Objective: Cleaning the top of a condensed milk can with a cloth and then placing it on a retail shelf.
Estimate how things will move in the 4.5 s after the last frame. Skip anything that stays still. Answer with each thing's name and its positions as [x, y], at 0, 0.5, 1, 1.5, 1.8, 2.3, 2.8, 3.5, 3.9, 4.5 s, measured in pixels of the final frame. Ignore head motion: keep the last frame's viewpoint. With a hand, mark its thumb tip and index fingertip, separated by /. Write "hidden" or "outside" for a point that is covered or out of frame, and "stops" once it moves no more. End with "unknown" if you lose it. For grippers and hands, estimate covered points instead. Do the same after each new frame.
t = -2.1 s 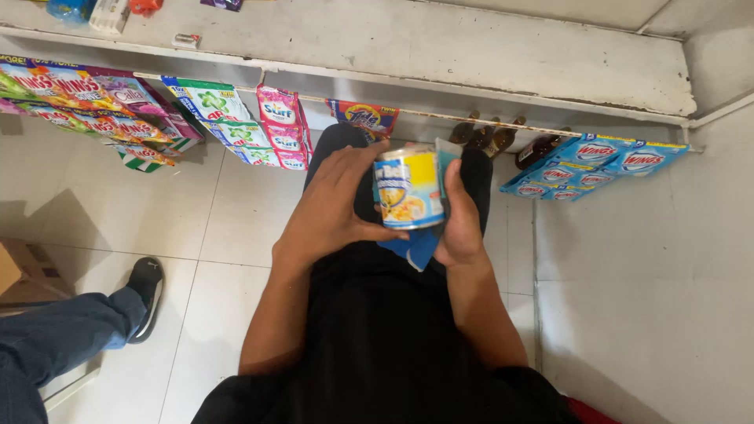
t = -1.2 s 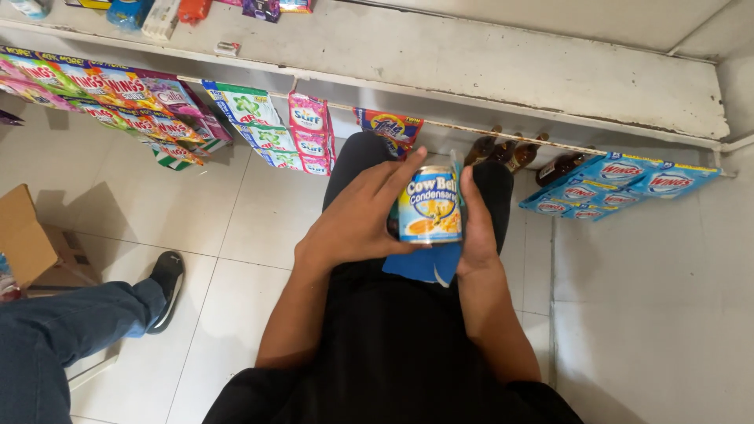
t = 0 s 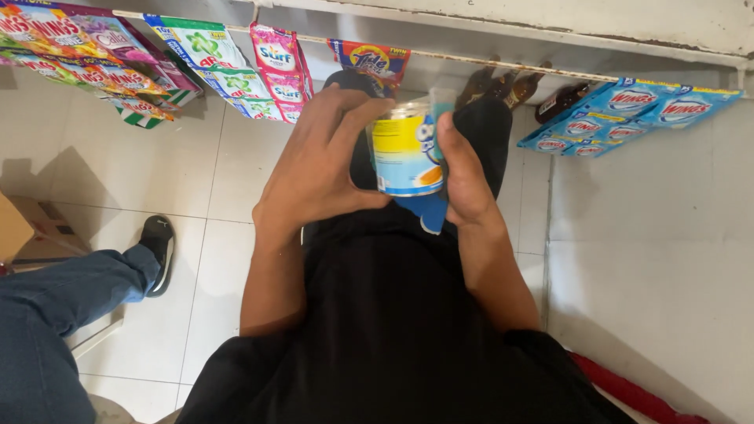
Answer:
blue and yellow condensed milk can: [406, 150] [414, 155] [426, 151] [432, 148] [428, 144] [420, 153] stops
left hand: [384, 198]/[388, 102] [385, 208]/[394, 95] [405, 203]/[419, 110] [413, 206]/[401, 88] [409, 205]/[400, 91] [406, 205]/[376, 73] [412, 204]/[383, 78] stops
right hand: [450, 123]/[409, 118] [462, 119]/[421, 111] [472, 111]/[435, 104] [479, 103]/[413, 100] [472, 104]/[401, 109] [468, 106]/[416, 111] [472, 108]/[411, 110] stops

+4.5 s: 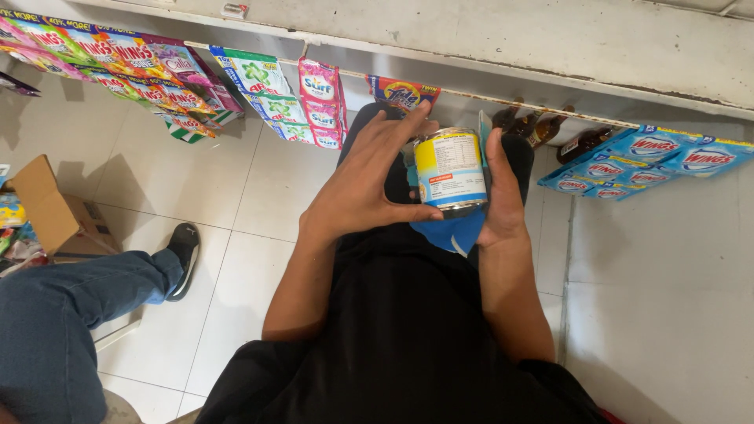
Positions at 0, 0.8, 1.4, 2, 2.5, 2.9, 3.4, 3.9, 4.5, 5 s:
left hand: [441, 221]/[426, 103] [438, 226]/[431, 118] [431, 229]/[426, 112] [429, 227]/[428, 113] [430, 226]/[429, 114] [433, 223]/[429, 114] [433, 223]/[428, 113] [433, 223]/[430, 115] [412, 221]/[419, 118] [429, 217]/[424, 109]
right hand: [501, 133]/[441, 135] [502, 134]/[438, 137] [494, 136]/[444, 135] [499, 134]/[445, 134] [496, 133]/[441, 135] [502, 132]/[440, 142] [503, 130]/[443, 142] [499, 133]/[445, 140] [487, 131]/[429, 145] [502, 129]/[441, 139]

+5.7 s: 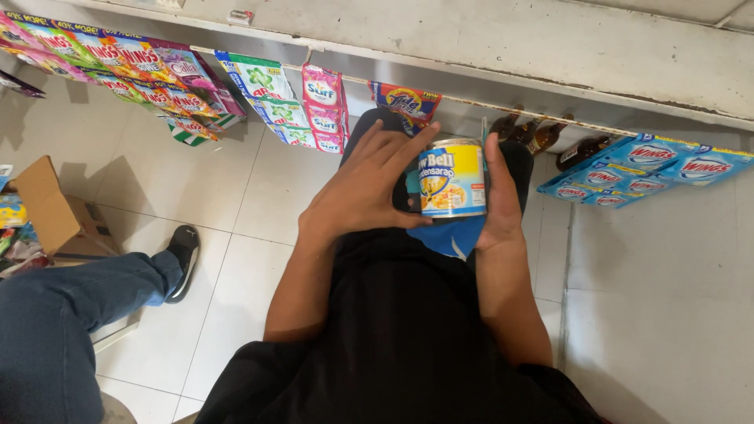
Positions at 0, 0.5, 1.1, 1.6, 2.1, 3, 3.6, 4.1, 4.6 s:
left hand: [427, 223]/[430, 125] [438, 228]/[428, 119] [437, 226]/[436, 116] [440, 217]/[409, 99] [434, 225]/[433, 115] [435, 216]/[416, 100] [430, 227]/[425, 112] [433, 217]/[419, 102] [430, 219]/[425, 112]

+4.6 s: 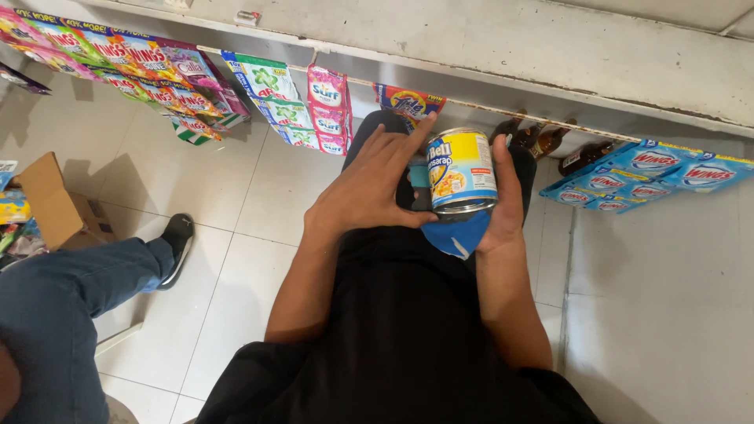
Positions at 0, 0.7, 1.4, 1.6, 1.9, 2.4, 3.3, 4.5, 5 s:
blue and yellow condensed milk can: [461, 171] [461, 177] [457, 177] [456, 177] [455, 179] [447, 179] [458, 176] [444, 178] [456, 179]
right hand: [505, 142]/[453, 144] [511, 141]/[455, 148] [505, 138]/[447, 147] [506, 139]/[447, 147] [503, 144]/[450, 152] [498, 142]/[444, 152] [504, 140]/[448, 148] [492, 140]/[431, 154] [502, 143]/[443, 152]

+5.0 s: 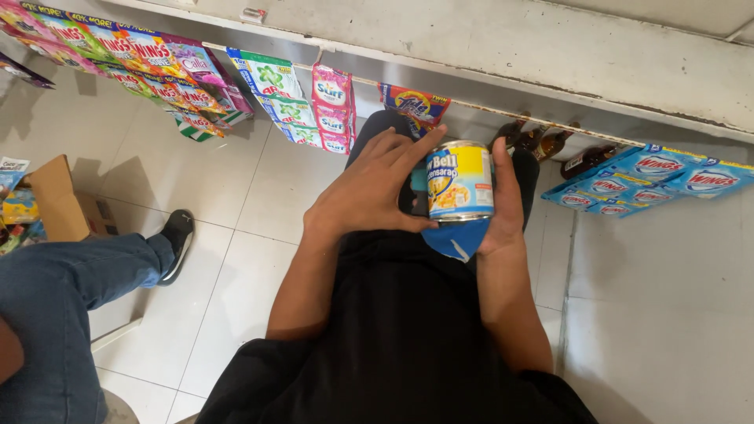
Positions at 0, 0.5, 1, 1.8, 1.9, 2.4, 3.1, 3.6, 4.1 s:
blue and yellow condensed milk can: [459, 181] [460, 188] [457, 188] [443, 178] [442, 178] [444, 177] [453, 177] [443, 175] [441, 175]
blue cloth: [458, 237] [463, 241] [462, 239] [454, 233] [454, 233] [456, 232] [462, 230] [461, 225] [463, 220]
left hand: [435, 231]/[439, 128] [437, 234]/[439, 124] [431, 236]/[433, 150] [435, 221]/[431, 139] [435, 220]/[430, 138] [436, 219]/[434, 142] [449, 221]/[453, 149] [451, 209]/[447, 133] [453, 208]/[446, 137]
right hand: [506, 146]/[447, 154] [515, 142]/[443, 154] [510, 145]/[448, 157] [478, 151]/[436, 159] [475, 153]/[435, 159] [485, 150]/[440, 155] [492, 150]/[450, 152] [521, 148]/[455, 131] [497, 155]/[459, 128]

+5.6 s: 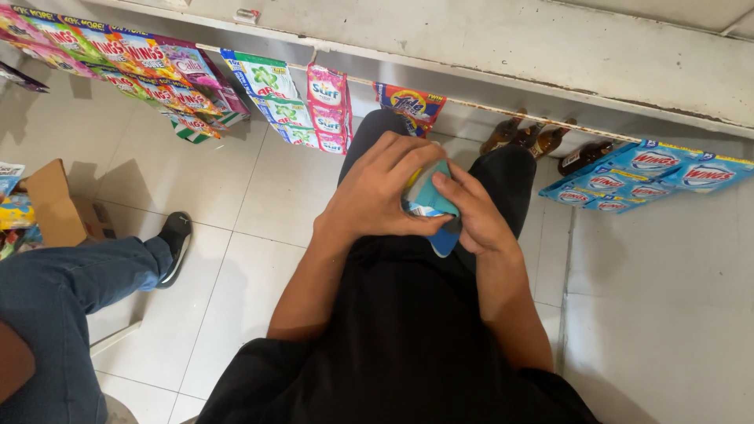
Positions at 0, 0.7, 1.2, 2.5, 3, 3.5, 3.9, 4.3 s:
blue and yellow condensed milk can: [422, 191] [469, 165] [430, 181] [462, 172] [454, 171] [449, 173] [459, 171] [447, 179]
blue cloth: [441, 206] [455, 223] [443, 230] [454, 227] stops
left hand: [453, 217]/[444, 153] [449, 217]/[438, 118] [434, 221]/[423, 113] [433, 225]/[434, 119] [421, 220]/[426, 116] [435, 221]/[433, 120] stops
right hand: [434, 176]/[427, 156] [521, 146]/[466, 129] [457, 162]/[429, 159] [500, 149]/[453, 143] [493, 148]/[448, 142] [486, 152]/[452, 143] [502, 144]/[457, 136] [487, 143]/[450, 144]

